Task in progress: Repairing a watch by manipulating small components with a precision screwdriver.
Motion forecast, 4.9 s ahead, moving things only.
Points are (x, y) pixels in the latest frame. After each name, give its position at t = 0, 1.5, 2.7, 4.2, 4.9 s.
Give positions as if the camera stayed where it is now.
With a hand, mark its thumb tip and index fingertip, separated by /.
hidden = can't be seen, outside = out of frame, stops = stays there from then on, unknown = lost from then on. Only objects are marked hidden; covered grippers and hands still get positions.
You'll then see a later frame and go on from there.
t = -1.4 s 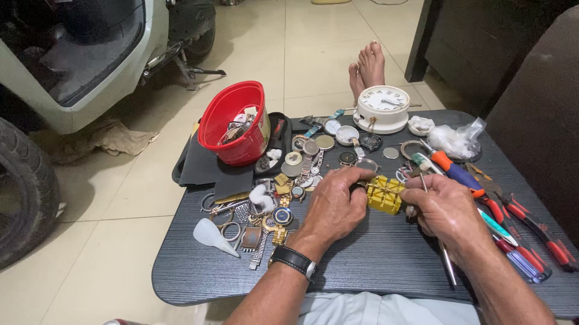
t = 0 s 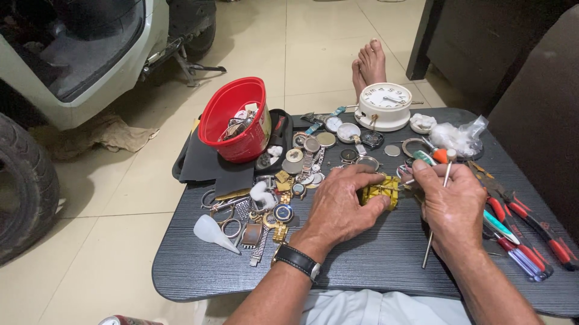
small watchmaker's hammer: (439, 208) (410, 199) (411, 201) (408, 197) (407, 198)
left hand: (383, 202)/(381, 181) (373, 202)/(368, 173) (350, 190)/(370, 178) (355, 192)/(366, 179) (356, 192)/(365, 180)
right hand: (419, 165)/(423, 173) (380, 159)/(394, 164) (384, 162)/(399, 169) (379, 159)/(395, 165) (379, 159)/(394, 164)

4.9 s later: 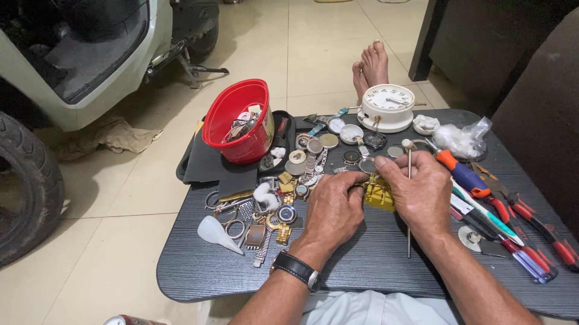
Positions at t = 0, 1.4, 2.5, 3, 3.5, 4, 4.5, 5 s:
small watchmaker's hammer: (409, 199) (399, 176) (393, 167) (397, 161) (386, 169) (426, 193) (421, 200) (423, 199)
left hand: (358, 192)/(367, 181) (367, 182)/(371, 179) stops
right hand: (380, 159)/(396, 165) (368, 158)/(376, 161) (393, 167)/(394, 183) (397, 161)/(397, 161) (365, 174)/(366, 172) (393, 156)/(396, 165) (392, 162)/(392, 170) (399, 160)/(398, 171)

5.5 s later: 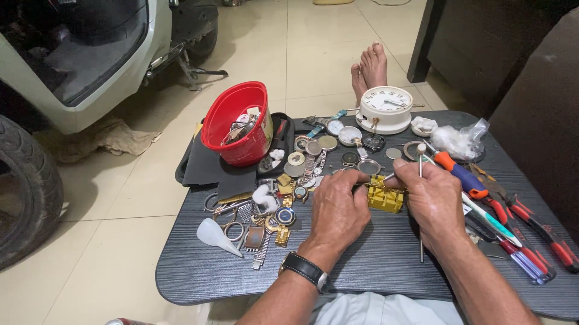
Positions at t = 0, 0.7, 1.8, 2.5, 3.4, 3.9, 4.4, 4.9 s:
small watchmaker's hammer: (422, 203) (421, 204) (420, 203) (421, 205) (420, 205) (420, 203) (409, 174) (407, 174)
left hand: (361, 192)/(368, 181) (362, 193)/(367, 183) (357, 193)/(364, 176) (368, 188)/(371, 188) (367, 188)/(371, 189) (369, 188)/(371, 187) (378, 189)/(377, 178) (374, 188)/(376, 186)
right hand: (399, 163)/(397, 175) (397, 166)/(394, 178) (398, 165)/(396, 176) (399, 164)/(401, 170) (395, 168)/(399, 171) (396, 168)/(401, 169) (386, 173)/(392, 171) (380, 170)/(386, 170)

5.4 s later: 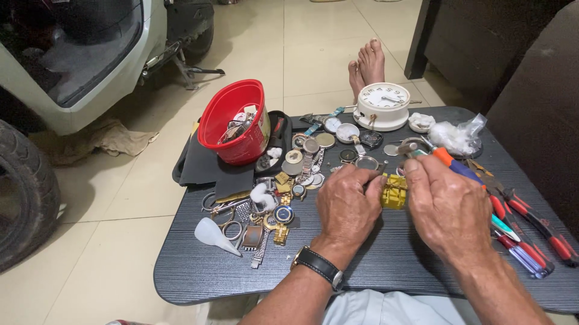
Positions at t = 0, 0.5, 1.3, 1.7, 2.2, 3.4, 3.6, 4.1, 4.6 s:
small watchmaker's hammer: (413, 158) (400, 158) (401, 169) (401, 170) (434, 199) (416, 182) (414, 183) (409, 182) (407, 183)
left hand: (379, 179)/(378, 179) (379, 180)/(377, 179) (376, 183)/(376, 185) (372, 185)/(376, 181) (370, 182)/(371, 183) (368, 182)/(369, 183) (368, 176)/(369, 177) stops
right hand: (414, 164)/(415, 180) (407, 164)/(405, 177) (380, 171)/(382, 172) (381, 176)/(385, 177) (406, 172)/(407, 182) (395, 180)/(402, 191) (393, 182)/(400, 193) (392, 186)/(395, 185) (385, 194)/(391, 193)

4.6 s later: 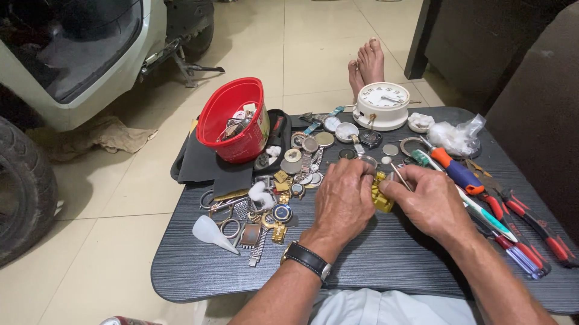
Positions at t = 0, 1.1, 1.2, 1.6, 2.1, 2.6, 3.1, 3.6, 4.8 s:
small watchmaker's hammer: (405, 182) (403, 183) (404, 183) (404, 185) (421, 202) (424, 211) stops
left hand: (365, 175)/(373, 175) (372, 187)/(383, 176) (373, 190)/(382, 178) (366, 188)/(371, 185) (365, 188)/(362, 191) (366, 190)/(364, 191) (367, 190)/(367, 189) stops
right hand: (384, 193)/(390, 192) (388, 190)/(387, 184) (387, 190)/(386, 184) (391, 191)/(390, 187) (392, 176)/(390, 185) (394, 177)/(391, 180) stops

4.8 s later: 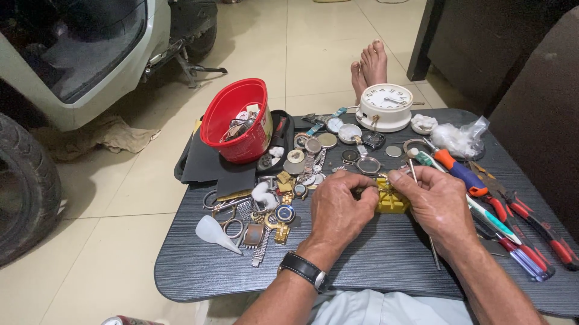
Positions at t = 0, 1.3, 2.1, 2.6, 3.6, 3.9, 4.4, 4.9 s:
small watchmaker's hammer: (423, 212) (428, 212) (430, 213) (433, 219) (442, 234) (422, 196) (406, 182) (402, 177)
left hand: (370, 191)/(372, 189) (374, 202)/(380, 192) (373, 189)/(372, 190) (375, 190)/(373, 189) (381, 203)/(372, 186) stops
right hand: (393, 178)/(393, 179) (404, 174)/(402, 184) (405, 173)/(402, 184) (406, 179)/(405, 188) (416, 192)/(415, 217) (414, 191)/(415, 188) (405, 187)/(411, 189) (406, 181)/(412, 184)

